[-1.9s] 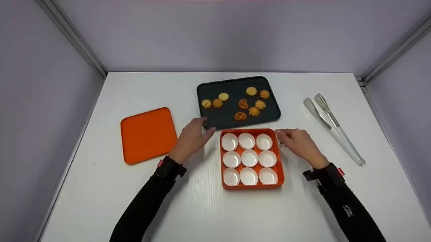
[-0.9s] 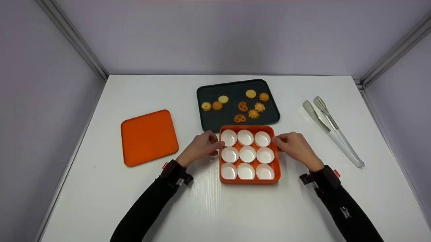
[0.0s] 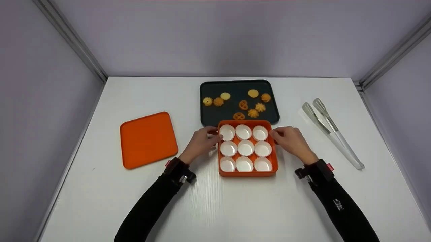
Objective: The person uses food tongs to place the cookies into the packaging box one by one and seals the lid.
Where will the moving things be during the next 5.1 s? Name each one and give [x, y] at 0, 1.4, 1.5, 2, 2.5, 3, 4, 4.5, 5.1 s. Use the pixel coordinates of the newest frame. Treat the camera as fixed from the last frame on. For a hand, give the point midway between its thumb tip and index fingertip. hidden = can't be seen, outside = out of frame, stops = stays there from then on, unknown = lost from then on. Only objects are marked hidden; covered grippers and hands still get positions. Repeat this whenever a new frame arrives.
metal food tongs: [333, 134] [333, 134] [333, 134] [333, 134] [334, 133] [336, 133] [310, 124] [295, 125] [291, 122]
right hand: [269, 135] [309, 122] [314, 121] [328, 120] [330, 129] [330, 131] [303, 124] [289, 127] [285, 126]

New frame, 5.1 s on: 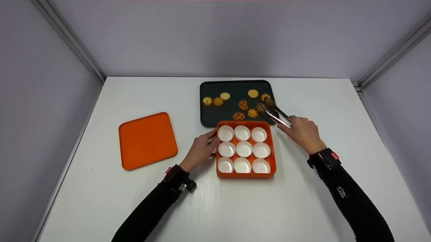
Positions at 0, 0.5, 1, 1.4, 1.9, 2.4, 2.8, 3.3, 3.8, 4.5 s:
metal food tongs: [290, 124] [290, 124] [291, 125] [291, 125] [295, 122] [296, 123] [295, 124] [296, 120] stops
right hand: [283, 127] [283, 124] [284, 124] [285, 125] [286, 123] [287, 122] [287, 124] [291, 124] stops

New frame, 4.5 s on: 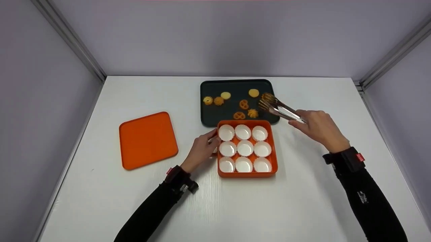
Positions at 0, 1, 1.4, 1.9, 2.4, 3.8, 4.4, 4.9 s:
metal food tongs: [300, 119] [275, 137] [267, 137] [265, 138] [265, 138] [288, 119] [290, 121] [292, 122]
star-shaped golden cookie: [265, 104] [234, 126] [227, 129] [226, 131] [227, 132] stops
right hand: [291, 120] [264, 138] [257, 140] [256, 141] [255, 141] [282, 121] [283, 125] [285, 124]

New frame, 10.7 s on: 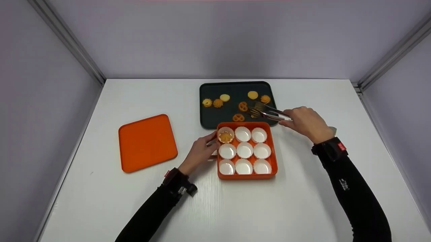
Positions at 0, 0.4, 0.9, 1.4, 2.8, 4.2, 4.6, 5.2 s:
metal food tongs: [290, 118] [289, 122] [289, 123] [289, 122] [296, 122] [284, 142] stops
star-shaped golden cookie: [255, 112] [256, 112] [257, 113] [257, 112] [258, 108] [244, 131] stops
right hand: [281, 122] [282, 125] [283, 128] [283, 127] [288, 124] [276, 143] stops

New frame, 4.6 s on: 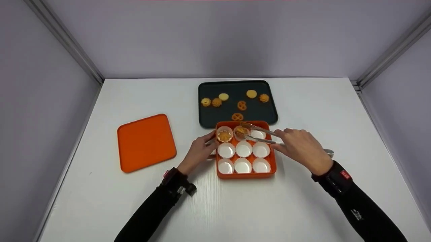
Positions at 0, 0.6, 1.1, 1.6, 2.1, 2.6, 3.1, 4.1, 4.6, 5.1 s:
metal food tongs: [281, 141] [280, 140] [282, 139] [287, 125] [294, 115] stops
right hand: [272, 142] [272, 142] [272, 140] [280, 125] [287, 114] [291, 113] [290, 112] [288, 114] stops

